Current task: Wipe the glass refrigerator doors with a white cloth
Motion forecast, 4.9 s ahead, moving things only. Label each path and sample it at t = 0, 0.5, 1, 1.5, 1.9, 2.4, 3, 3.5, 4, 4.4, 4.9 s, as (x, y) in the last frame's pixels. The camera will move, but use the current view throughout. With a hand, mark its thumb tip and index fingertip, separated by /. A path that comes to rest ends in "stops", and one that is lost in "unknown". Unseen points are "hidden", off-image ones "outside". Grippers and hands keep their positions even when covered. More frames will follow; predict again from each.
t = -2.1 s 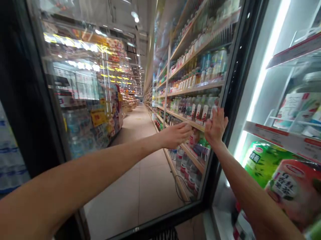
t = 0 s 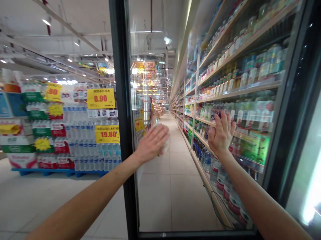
white cloth: (160, 139) (174, 129) (191, 147) (203, 124) (224, 129) (243, 124) (240, 157) (203, 149) (164, 135) (147, 128) (165, 138)
left hand: (163, 145)/(169, 137) (177, 141)/(184, 132) (191, 144)/(200, 137) (205, 136)/(213, 126) (225, 141)/(233, 130) (247, 141)/(253, 132) (241, 162)/(246, 159) (202, 158)/(213, 150) (166, 151)/(175, 142) (151, 140)/(156, 128) (163, 143)/(172, 135)
right hand: (210, 127)/(215, 114) (209, 132)/(214, 118) (211, 134)/(214, 121) (229, 137)/(236, 123) (243, 141)/(251, 128) (263, 148)/(272, 136) (265, 145)/(273, 133) (231, 142)/(237, 129) (196, 140)/(197, 126) (190, 141)/(191, 127) (190, 139)/(191, 125)

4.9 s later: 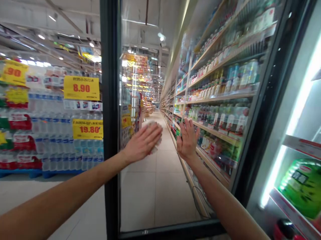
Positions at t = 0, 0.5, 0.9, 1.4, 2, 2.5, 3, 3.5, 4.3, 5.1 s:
white cloth: (153, 136) (160, 129) (162, 122) (158, 99) (158, 97) (155, 102) (208, 104) (231, 113) (220, 123) (203, 138)
left hand: (152, 141)/(161, 133) (157, 130)/(168, 123) (160, 122)/(169, 115) (162, 106)/(167, 94) (162, 103)/(168, 91) (151, 108)/(153, 90) (146, 111)/(144, 95) (146, 112)/(144, 96) (145, 135)/(144, 120) (145, 137)/(145, 123)
right hand: (178, 137)/(180, 124) (180, 139)/(180, 126) (179, 139)/(180, 126) (179, 139)/(180, 126) (179, 139)/(180, 127) (152, 113)/(152, 96) (198, 108)/(204, 95) (219, 115)/(227, 104) (207, 133)/(211, 123) (198, 146)/(200, 136)

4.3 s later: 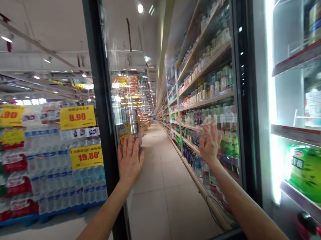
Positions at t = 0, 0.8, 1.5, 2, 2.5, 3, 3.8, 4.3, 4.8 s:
white cloth: (209, 127) (198, 144) (181, 151) (181, 157) (191, 160) (196, 160) (184, 163) (184, 157) (197, 154)
left hand: (142, 152)/(138, 139) (143, 154)/(140, 141) (150, 165)/(148, 153) (154, 169)/(150, 156) (154, 173)/(152, 160) (157, 181)/(157, 167) stops
right hand: (200, 138)/(201, 128) (196, 153)/(195, 142) (184, 160)/(183, 150) (185, 167)/(182, 157) (193, 170)/(191, 160) (194, 171)/(193, 160) (190, 173)/(187, 162) (189, 168)/(185, 157) (199, 162)/(196, 152)

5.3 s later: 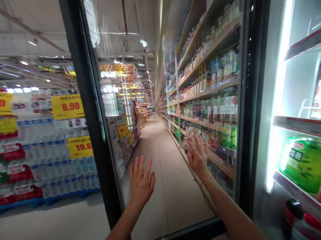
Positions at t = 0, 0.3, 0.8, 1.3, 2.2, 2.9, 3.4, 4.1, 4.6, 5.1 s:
white cloth: (192, 139) (178, 139) (164, 144) (140, 165) (116, 154) (153, 126) (176, 128) (225, 113) (213, 106) (197, 103)
left hand: (151, 172)/(151, 160) (151, 172)/(151, 160) (152, 173)/(152, 160) (133, 176)/(131, 163) (114, 172)/(107, 158) (139, 152)/(137, 138) (154, 144)/(153, 131) (150, 132)/(146, 118) unknown
right hand: (189, 150)/(188, 140) (181, 150)/(178, 140) (170, 150)/(165, 141) (148, 174)/(139, 170) (123, 158)/(112, 153) (157, 138)/(149, 129) (184, 135)/(180, 125) (215, 118)/(221, 107) (204, 115)/(207, 104) (189, 112)/(191, 100)

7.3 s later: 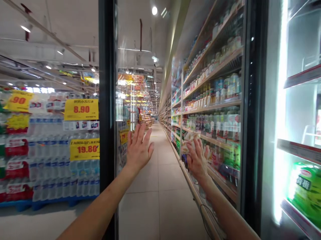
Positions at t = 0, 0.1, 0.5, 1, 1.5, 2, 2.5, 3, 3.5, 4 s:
white cloth: (191, 142) (206, 135) (173, 137) (173, 131) (168, 133) (172, 137) (192, 138) (207, 143) (219, 153) (223, 159)
left hand: (152, 143)/(152, 129) (152, 143)/(152, 129) (152, 143)/(151, 130) (151, 143)/(151, 130) (152, 143)/(151, 130) (151, 144)/(152, 130) (168, 151)/(170, 139) (174, 154)/(178, 142) (181, 170)/(187, 160) (188, 179)/(194, 169)
right hand: (190, 153)/(189, 142) (200, 145)/(203, 134) (177, 147)/(173, 136) (175, 142)/(171, 132) (173, 143)/(168, 132) (175, 148)/(170, 138) (192, 149)/(190, 138) (206, 154)/(206, 144) (213, 164)/(215, 153) (218, 170)/(220, 159)

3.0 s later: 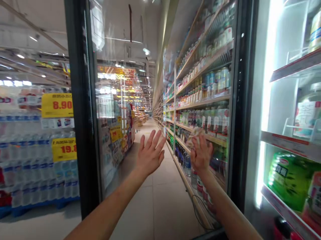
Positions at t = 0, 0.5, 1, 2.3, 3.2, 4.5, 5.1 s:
white cloth: (197, 138) (207, 147) (212, 153) (201, 169) (198, 155) (219, 147) (195, 141)
left hand: (163, 150)/(166, 138) (170, 166)/(176, 156) (177, 175)/(183, 164) stops
right hand: (195, 149)/(195, 138) (202, 158)/(204, 147) (207, 164)/(209, 153) (200, 178)/(202, 167) (196, 166)/(197, 156) (211, 154)/(215, 144) (197, 152)/(195, 142)

